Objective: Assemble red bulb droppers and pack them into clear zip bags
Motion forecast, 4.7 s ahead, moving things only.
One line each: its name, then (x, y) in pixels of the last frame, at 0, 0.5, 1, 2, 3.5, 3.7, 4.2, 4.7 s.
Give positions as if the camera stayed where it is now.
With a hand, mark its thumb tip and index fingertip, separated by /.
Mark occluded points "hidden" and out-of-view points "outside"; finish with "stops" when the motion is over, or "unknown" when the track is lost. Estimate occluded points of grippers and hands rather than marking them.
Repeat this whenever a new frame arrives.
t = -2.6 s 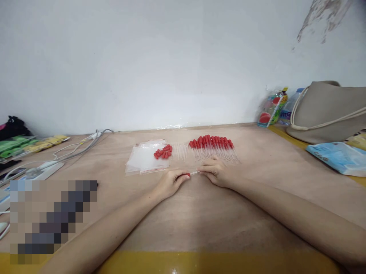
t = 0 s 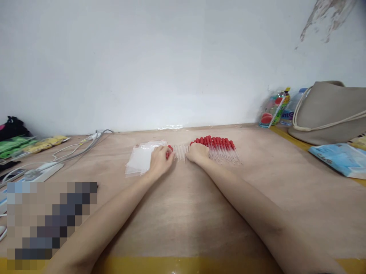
red rubber bulb: hidden hidden (165, 141) (186, 168) (188, 178) (186, 171) (190, 144) hidden
clear dropper tube: hidden hidden (194, 172) (198, 169) (196, 177) (194, 172) (191, 154) hidden
left hand: (174, 152)/(172, 155) (173, 145)/(172, 146) (164, 139)/(166, 138) (188, 171)/(190, 168) (192, 178)/(194, 178) (188, 174)/(189, 168) (185, 172)/(186, 172) (185, 172)/(186, 172)
right hand: (189, 153)/(191, 151) (201, 174)/(199, 174) (201, 173)/(203, 175) (202, 170)/(197, 170) (196, 176)/(197, 181) (197, 173)/(196, 177) (190, 149)/(193, 152) (186, 151)/(190, 153)

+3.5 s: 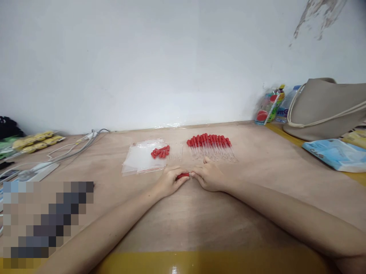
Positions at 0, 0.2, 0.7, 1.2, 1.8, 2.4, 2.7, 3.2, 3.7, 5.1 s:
red rubber bulb: (184, 175) (182, 168) (186, 142) hidden hidden hidden hidden hidden hidden hidden
clear dropper tube: (193, 174) (191, 169) (187, 152) hidden hidden hidden hidden hidden hidden hidden
red rubber bulb: hidden hidden hidden hidden hidden (166, 139) (181, 163) (182, 166) (184, 167) (184, 174)
left hand: (189, 176)/(191, 176) (184, 172)/(186, 166) (182, 170)/(183, 170) (182, 170)/(183, 170) (168, 148)/(166, 147) (169, 139)/(167, 140) (179, 163)/(182, 161) (186, 169)/(185, 165) (188, 171)/(189, 167) (190, 176)/(191, 175)
right hand: (193, 174)/(193, 178) (193, 171)/(193, 174) (187, 147)/(190, 150) (183, 149)/(187, 151) (196, 170)/(199, 169) (201, 168)/(201, 171) (203, 165)/(200, 166) (201, 169)/(194, 167) (200, 169)/(193, 166) (198, 171)/(201, 177)

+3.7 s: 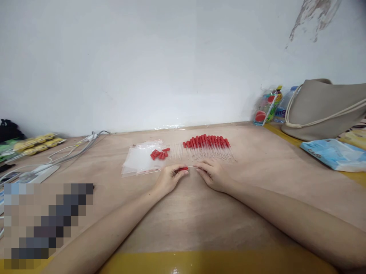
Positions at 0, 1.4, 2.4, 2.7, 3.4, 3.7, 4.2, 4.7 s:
red rubber bulb: (183, 168) (184, 175) (197, 141) hidden hidden hidden hidden hidden
clear dropper tube: (195, 167) (193, 174) (198, 151) hidden hidden hidden hidden hidden
red rubber bulb: hidden hidden hidden hidden hidden hidden (166, 139) (181, 164)
left hand: (187, 172)/(188, 168) (190, 176)/(190, 176) (185, 174)/(184, 172) (185, 174)/(184, 172) (179, 166)/(178, 165) (169, 149)/(170, 147) (172, 141)/(170, 139) (184, 166)/(181, 163)
right hand: (199, 170)/(192, 167) (197, 172)/(200, 178) (197, 146)/(198, 152) (191, 145)/(193, 146) (183, 154)/(184, 157) (194, 168)/(192, 165) (199, 169)/(202, 171) (205, 163)/(199, 159)

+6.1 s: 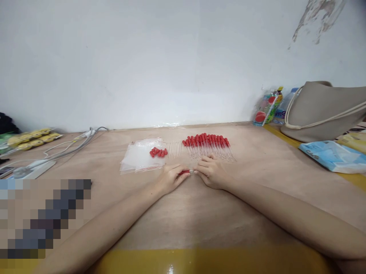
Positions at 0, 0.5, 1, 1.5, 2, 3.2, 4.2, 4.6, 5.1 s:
red rubber bulb: (185, 172) (186, 172) (198, 141) hidden hidden hidden hidden hidden hidden
clear dropper tube: (194, 171) (193, 171) (200, 151) hidden hidden hidden hidden hidden hidden
red rubber bulb: hidden hidden hidden hidden hidden (183, 168) (184, 165) (187, 172) (186, 174)
clear dropper tube: hidden hidden hidden hidden hidden (196, 164) (194, 167) (195, 171) (194, 174)
left hand: (189, 174)/(190, 171) (189, 173)/(191, 171) (160, 151)/(159, 147) (161, 155)/(162, 149) (161, 154)/(164, 151) (180, 166)/(184, 165) (186, 167)/(188, 166) (189, 173)/(192, 173) (190, 177)/(193, 174)
right hand: (195, 171)/(195, 172) (193, 171)/(191, 173) (197, 145)/(199, 152) (187, 144)/(190, 148) (182, 152)/(186, 157) (200, 165)/(199, 165) (198, 170)/(193, 167) (199, 171)/(194, 171) (195, 174)/(195, 176)

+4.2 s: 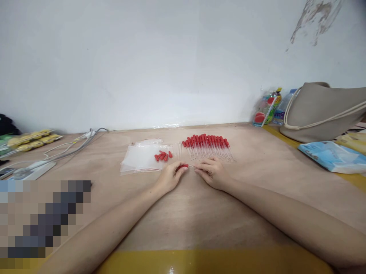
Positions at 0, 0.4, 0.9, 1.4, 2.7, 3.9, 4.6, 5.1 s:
red rubber bulb: (184, 166) (187, 173) (186, 175) (183, 168) hidden hidden hidden hidden
clear dropper tube: (194, 167) (195, 172) (194, 175) (192, 168) hidden hidden hidden hidden
red rubber bulb: hidden hidden hidden hidden hidden (181, 164) (185, 168) (186, 173)
clear dropper tube: hidden hidden hidden hidden hidden (197, 166) (195, 170) (195, 174)
left hand: (186, 168)/(188, 167) (189, 174)/(191, 174) (190, 177)/(193, 175) (185, 171)/(185, 163) (170, 159)/(171, 154) (181, 166)/(184, 163) (187, 169)/(189, 169) (190, 175)/(191, 175)
right hand: (198, 170)/(193, 168) (198, 172)/(194, 172) (195, 175)/(195, 177) (195, 169)/(189, 171) (182, 150)/(183, 154) (203, 168)/(201, 169) (199, 172)/(198, 174) (199, 173)/(198, 175)

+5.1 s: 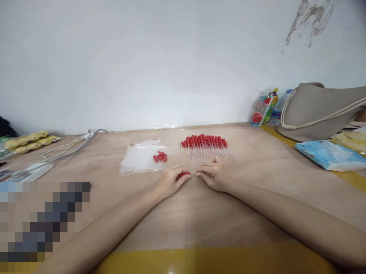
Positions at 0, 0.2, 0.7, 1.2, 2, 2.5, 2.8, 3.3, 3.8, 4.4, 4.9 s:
red rubber bulb: (185, 174) (186, 176) (184, 171) (195, 140) hidden hidden hidden hidden hidden hidden hidden
clear dropper tube: (194, 174) (195, 175) (193, 171) (196, 151) hidden hidden hidden hidden hidden hidden hidden
red rubber bulb: hidden hidden hidden hidden hidden hidden hidden (163, 154) (184, 167) (183, 167) (185, 174)
clear dropper tube: hidden hidden hidden hidden hidden hidden (190, 174) (190, 174) (195, 165) (194, 168) (193, 174)
left hand: (189, 175)/(190, 175) (191, 178)/(191, 177) (190, 177)/(189, 167) (167, 159)/(164, 155) (167, 160)/(163, 151) (167, 160)/(166, 152) (166, 158)/(165, 153) (166, 154)/(166, 153) (184, 171)/(187, 165) (185, 170)/(188, 166) (187, 175)/(191, 175)
right hand: (198, 173)/(197, 175) (197, 174)/(198, 179) (197, 171)/(195, 175) (197, 141)/(194, 142) (181, 150)/(184, 152) (188, 164)/(191, 168) (198, 175)/(197, 170) (196, 174)/(196, 177) (202, 168)/(197, 166) (199, 171)/(194, 168) (199, 175)/(193, 174)

